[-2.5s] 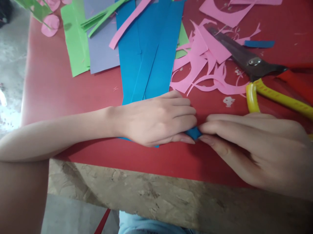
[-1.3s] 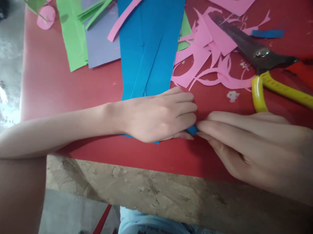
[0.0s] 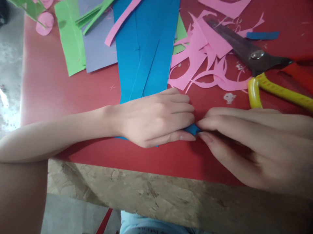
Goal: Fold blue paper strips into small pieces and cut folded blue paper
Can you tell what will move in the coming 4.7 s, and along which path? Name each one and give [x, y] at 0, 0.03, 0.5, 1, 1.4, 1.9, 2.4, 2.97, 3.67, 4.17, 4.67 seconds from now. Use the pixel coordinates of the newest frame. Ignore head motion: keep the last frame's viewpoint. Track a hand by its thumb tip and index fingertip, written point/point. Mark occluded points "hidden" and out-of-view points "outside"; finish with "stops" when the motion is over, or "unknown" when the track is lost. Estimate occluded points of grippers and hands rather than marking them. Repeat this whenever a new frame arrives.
small folded blue paper star: [192, 129] [192, 129] [189, 132] [198, 124] [197, 120] [194, 126] [193, 129] [192, 120] [192, 123] [193, 126] [194, 122]
left hand: [193, 139]/[181, 132] [193, 140]/[181, 132] [193, 144]/[179, 131] [196, 135]/[186, 124] [193, 128]/[189, 120] [186, 126]/[181, 122] [189, 129]/[177, 126] [191, 128]/[176, 122] [183, 125]/[175, 123] [187, 128]/[176, 125] [194, 122]/[178, 121]
right hand: [202, 133]/[207, 145] [201, 132]/[206, 145] [197, 132]/[205, 151] unknown

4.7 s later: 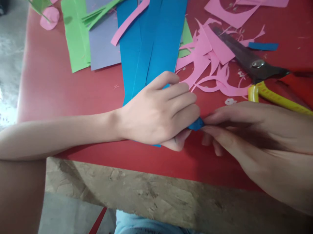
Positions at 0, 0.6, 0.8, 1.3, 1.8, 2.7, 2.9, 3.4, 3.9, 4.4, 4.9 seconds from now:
small folded blue paper star: [197, 124] [198, 126] [198, 124] [197, 124] [204, 118] [209, 118] [212, 118] [200, 132] [199, 123] [196, 119] [193, 118]
left hand: [197, 124]/[180, 122] [199, 129]/[183, 125] [194, 124]/[183, 124] [190, 121]/[185, 124] [193, 119]/[190, 120] [208, 127]/[189, 123] [207, 127]/[191, 124] [198, 138]/[182, 129] [196, 130]/[184, 119] [198, 127]/[180, 122] [193, 124]/[177, 123]
right hand: [205, 122]/[191, 118] [208, 125]/[194, 125] [211, 124]/[195, 122] [211, 117]/[193, 126] [211, 120]/[203, 116] [218, 122]/[213, 123] [222, 120]/[222, 122] [209, 130]/[207, 136] [202, 121]/[221, 143] [203, 123]/[199, 128] [202, 122]/[197, 128]

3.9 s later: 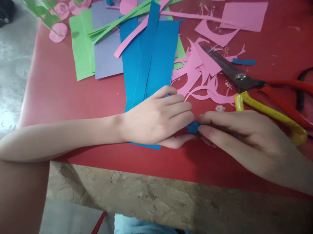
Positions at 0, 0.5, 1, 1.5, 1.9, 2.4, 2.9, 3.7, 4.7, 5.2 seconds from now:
small folded blue paper star: [193, 127] [190, 124] [188, 123] [187, 124] [185, 124] [186, 125] [187, 128] [186, 130] [189, 127] [189, 126]
left hand: [191, 134]/[181, 124] [192, 131]/[177, 126] [188, 128]/[174, 128] [186, 129]/[175, 125] [184, 129]/[175, 124] [187, 130]/[175, 122] [183, 130]/[175, 124] [184, 130]/[175, 124] [186, 131]/[177, 125] [186, 130]/[177, 123]
right hand: [196, 126]/[212, 145] [196, 127]/[193, 132] [195, 126]/[191, 132] [194, 125]/[196, 138] [193, 126]/[191, 140] [193, 126]/[192, 138] [192, 125]/[209, 143] [185, 128]/[204, 143] [194, 126]/[189, 131] [198, 127]/[192, 133]

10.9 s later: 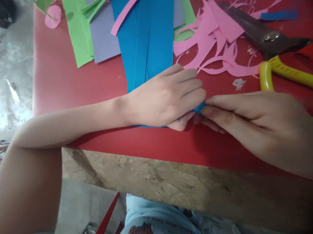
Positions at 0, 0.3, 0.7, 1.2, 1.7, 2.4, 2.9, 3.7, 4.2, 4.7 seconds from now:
small folded blue paper star: [200, 107] [201, 106] [200, 104] [202, 104] [200, 107] [199, 107] [198, 107] [196, 108] [204, 96] [207, 93]
left hand: [194, 108]/[188, 103] [194, 107]/[189, 101] [192, 106]/[188, 102] [199, 108]/[191, 103] [196, 111]/[186, 109] [203, 112]/[184, 111] [193, 110]/[185, 109] [187, 110]/[183, 111] [203, 104]/[192, 102] [206, 100]/[196, 98]
right hand: [201, 107]/[215, 132] [199, 105]/[210, 128] [201, 104]/[219, 130] [205, 100]/[230, 127] [210, 106]/[207, 120] [210, 108]/[203, 117] [211, 107]/[205, 125] [210, 112]/[209, 128] [219, 97]/[209, 114] [210, 99]/[208, 103]

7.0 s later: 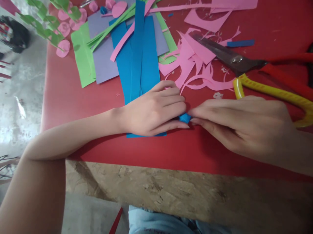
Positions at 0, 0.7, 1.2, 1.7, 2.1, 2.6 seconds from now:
small folded blue paper star: [185, 118] [183, 121] [185, 122] [182, 127] stops
left hand: [187, 129]/[176, 119] [183, 131]/[177, 121] [183, 131]/[177, 122] [183, 135]/[176, 122] [185, 135]/[173, 125] [184, 135]/[173, 127]
right hand: [195, 116]/[187, 117] [194, 119]/[186, 120] [193, 121]/[186, 122] [195, 125]/[188, 130] [197, 126]/[189, 124] [192, 126]/[187, 129]

